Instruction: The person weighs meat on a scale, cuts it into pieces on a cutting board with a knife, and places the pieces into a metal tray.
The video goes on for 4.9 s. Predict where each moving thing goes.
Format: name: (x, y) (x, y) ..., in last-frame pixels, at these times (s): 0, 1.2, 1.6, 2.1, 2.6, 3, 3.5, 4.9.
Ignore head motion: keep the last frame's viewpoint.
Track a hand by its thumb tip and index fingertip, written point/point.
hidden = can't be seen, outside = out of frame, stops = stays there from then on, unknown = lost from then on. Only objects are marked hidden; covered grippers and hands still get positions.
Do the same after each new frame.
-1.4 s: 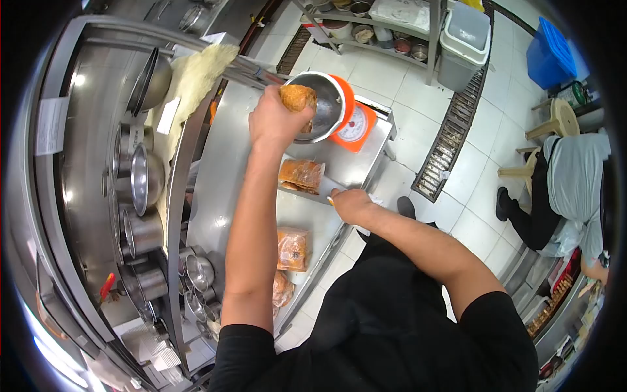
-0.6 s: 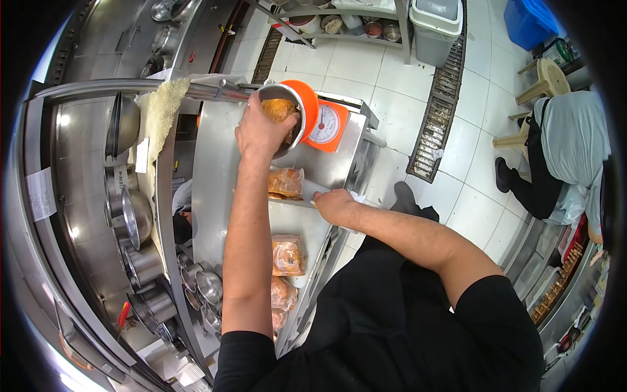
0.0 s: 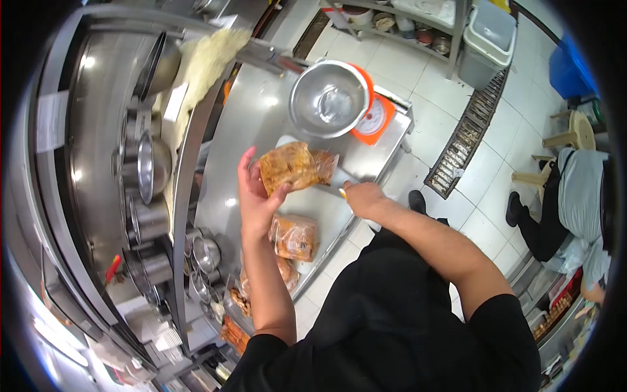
kitchen knife with yellow handle: (329, 190) (313, 192) (311, 204) (306, 202) (308, 201) (315, 203) (321, 201) (326, 195)
chunk of roasted pork: (286, 168) (303, 202) (302, 206) (301, 205) (301, 204) (302, 203) (303, 202) (275, 154)
left hand: (290, 184)/(256, 148) (314, 207)/(290, 194) (313, 210)/(293, 201) (313, 206)/(296, 200) (314, 206)/(297, 196) (314, 207)/(295, 191) (314, 206)/(294, 193) (284, 157)/(265, 142)
right hand: (355, 199)/(351, 191) (341, 210)/(346, 201) (353, 232)/(351, 224) (340, 228)/(340, 220) (340, 224)/(339, 217) (349, 231)/(349, 219) (353, 219)/(352, 216) (356, 206)/(354, 201)

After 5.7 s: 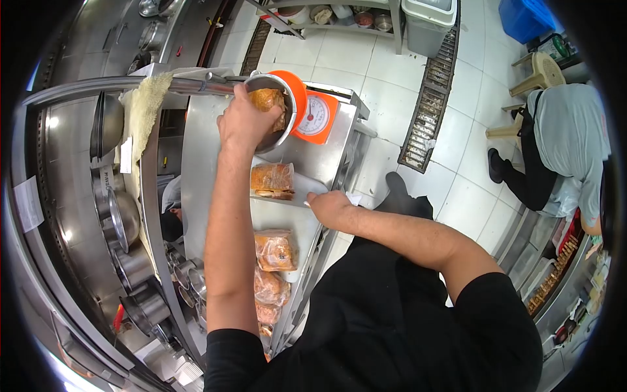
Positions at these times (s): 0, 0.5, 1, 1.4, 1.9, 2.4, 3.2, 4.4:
kitchen knife with yellow handle: (292, 202) (292, 203) (303, 204) (284, 205) (282, 197) (280, 190) (277, 204) (275, 212)
chunk of roasted pork: (267, 104) (269, 103) (217, 241) (251, 326) (241, 354) (244, 368) (244, 362) (232, 366)
left hand: (276, 110)/(244, 90) (283, 111)/(242, 86) (228, 237)/(207, 223) (249, 324)/(246, 324) (240, 354)/(242, 353) (245, 366)/(242, 370) (247, 362)/(244, 364) (242, 361)/(244, 367)
right hand: (323, 210)/(317, 203) (321, 208)/(318, 202) (316, 211)/(313, 195) (313, 214)/(310, 198) (318, 200)/(317, 187) (308, 208)/(307, 199) (304, 225)/(313, 215) (305, 233)/(297, 222)

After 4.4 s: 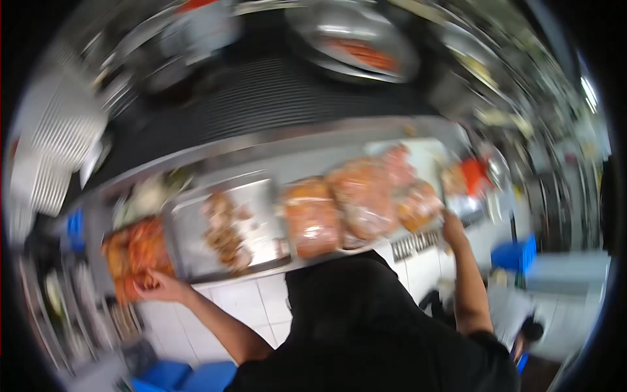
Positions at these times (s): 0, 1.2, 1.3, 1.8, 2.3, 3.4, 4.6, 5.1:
kitchen knife with yellow handle: (439, 191) (470, 216) (470, 216) (467, 216) (464, 214) stops
block of orange-skinned pork belly: (454, 180) (454, 180) (454, 180) (454, 180) (454, 180) (438, 189) (436, 180) (436, 180)
clear plastic wrap: (448, 183) (448, 183) (448, 183) (448, 183) (448, 183) (430, 194) (426, 160) (408, 161)
bunch of pork trimmings: hidden (456, 183) (454, 183) (453, 198) (452, 178) hidden hidden hidden
left hand: (148, 267)/(135, 278) (452, 194)/(445, 169) (451, 192)/(445, 171) (450, 195)/(448, 182) (448, 173)/(441, 167) (439, 187)/(449, 176) (449, 154)/(446, 162) (420, 175)/(419, 167)
right hand: (446, 222)/(442, 211) (473, 235)/(476, 232) (472, 235)/(475, 232) (470, 236)/(473, 233) stops

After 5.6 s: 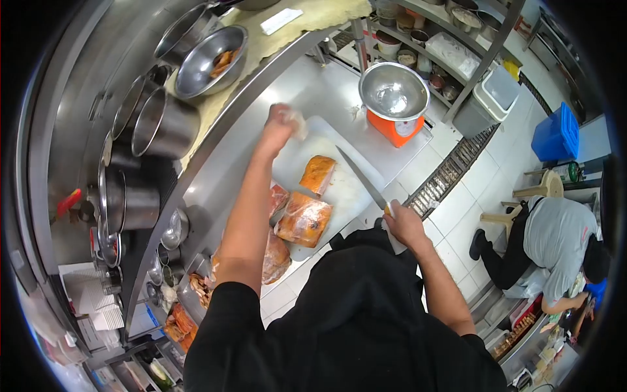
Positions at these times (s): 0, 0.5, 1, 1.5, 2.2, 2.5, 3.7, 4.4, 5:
kitchen knife with yellow handle: (368, 186) (370, 185) (367, 185) (360, 181) (349, 195) (359, 190) (333, 161) (348, 184) (354, 186)
block of orange-skinned pork belly: (317, 173) (317, 173) (317, 173) (317, 173) (317, 173) (317, 173) (320, 169) (329, 179) (330, 181)
clear plastic wrap: (296, 124) (353, 131) (293, 172) (183, 301) (173, 286) (165, 294) stops
left hand: (295, 123)/(291, 111) (355, 120)/(352, 112) (281, 168)/(283, 161) (174, 307)/(173, 303) (176, 288)/(175, 291) (158, 297)/(161, 303) (322, 186)/(306, 167) (322, 168)/(314, 157) (324, 166)/(317, 161)
right hand: (385, 217)/(395, 210) (389, 213)/(397, 206) (388, 208)/(392, 200) (375, 203)/(381, 188) (359, 222)/(372, 211) (370, 218)/(381, 210) (356, 187)/(365, 179) (372, 217)/(383, 210) (380, 217)/(387, 212)

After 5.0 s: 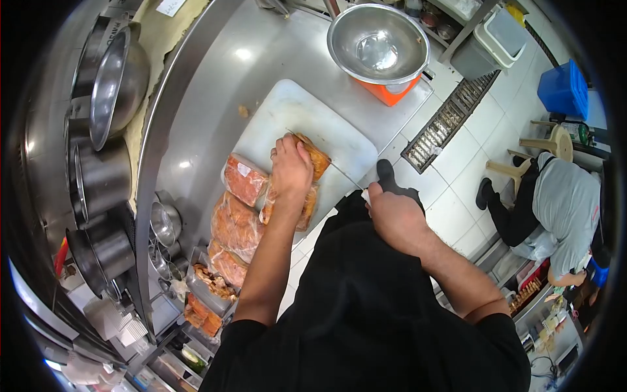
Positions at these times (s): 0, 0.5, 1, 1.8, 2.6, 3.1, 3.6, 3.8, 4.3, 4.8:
kitchen knife with yellow handle: (338, 170) (305, 143) (309, 146) (321, 156) (322, 160) (310, 147) (369, 156) (369, 157) (356, 151) (344, 132)
block of orange-skinned pork belly: (312, 158) (309, 156) (309, 156) (310, 156) (311, 162) (311, 166) (292, 166) stops
thin slice of pork: hidden hidden hidden hidden (321, 152) (321, 152) (327, 158) (320, 146) (250, 223) (200, 314)
left hand: (300, 144)/(291, 138) (301, 144)/(292, 139) (302, 143)/(293, 139) (302, 144)/(294, 142) (301, 146)/(292, 142) (298, 151)/(288, 149) (333, 154)/(317, 126) (325, 149)/(327, 130) (286, 197)/(272, 180) (202, 302)/(204, 310)
right hand: (372, 207)/(381, 199) (342, 173)/(343, 166) (342, 176)/(348, 170) (360, 189)/(360, 184) (357, 191)/(359, 185) (344, 176)/(346, 170) (392, 193)/(404, 183) (389, 190)/(400, 179) (385, 178)/(395, 164) (371, 164)/(378, 148)

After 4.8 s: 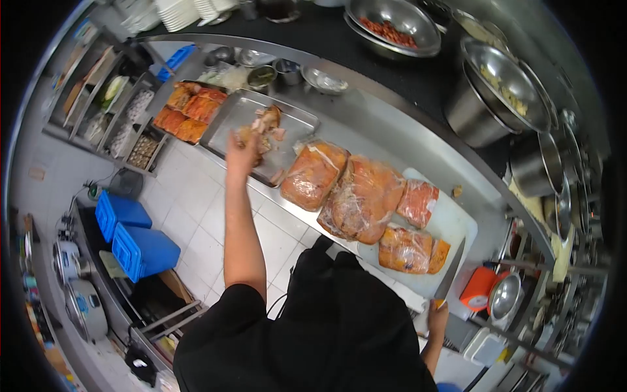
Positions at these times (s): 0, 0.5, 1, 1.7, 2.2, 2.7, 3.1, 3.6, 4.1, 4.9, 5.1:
kitchen knife with yellow handle: (449, 277) (444, 282) (448, 283) (449, 283) (457, 286) (454, 291) (458, 276) (451, 271) (461, 283) (443, 283) (444, 277)
block of orange-skinned pork belly: (439, 256) (439, 256) (444, 266) (452, 268) (450, 266) (450, 266) (450, 266) (448, 265) (450, 255) (442, 252) (442, 252)
small pork end piece: hidden hidden hidden hidden hidden hidden hidden (470, 279) (470, 279) (459, 212) (363, 170)
left hand: (255, 135)/(231, 130) (432, 232)/(449, 227) (437, 263)/(448, 260) (441, 276)/(460, 261) (446, 275)/(457, 260) (447, 275)/(454, 262) (447, 275)/(455, 262) (445, 274)/(455, 262) (454, 266)/(464, 245) (447, 206)/(452, 192) (356, 168)/(352, 152)
right hand: (432, 301)/(439, 300) (428, 300)/(437, 305) (430, 302)/(435, 307) (432, 305)/(436, 308) (437, 315)/(441, 317) (436, 326)/(439, 323) (441, 307)/(445, 303) (435, 301)/(437, 298) (443, 307)/(445, 308) (427, 308)/(433, 307) (429, 301)/(437, 299)

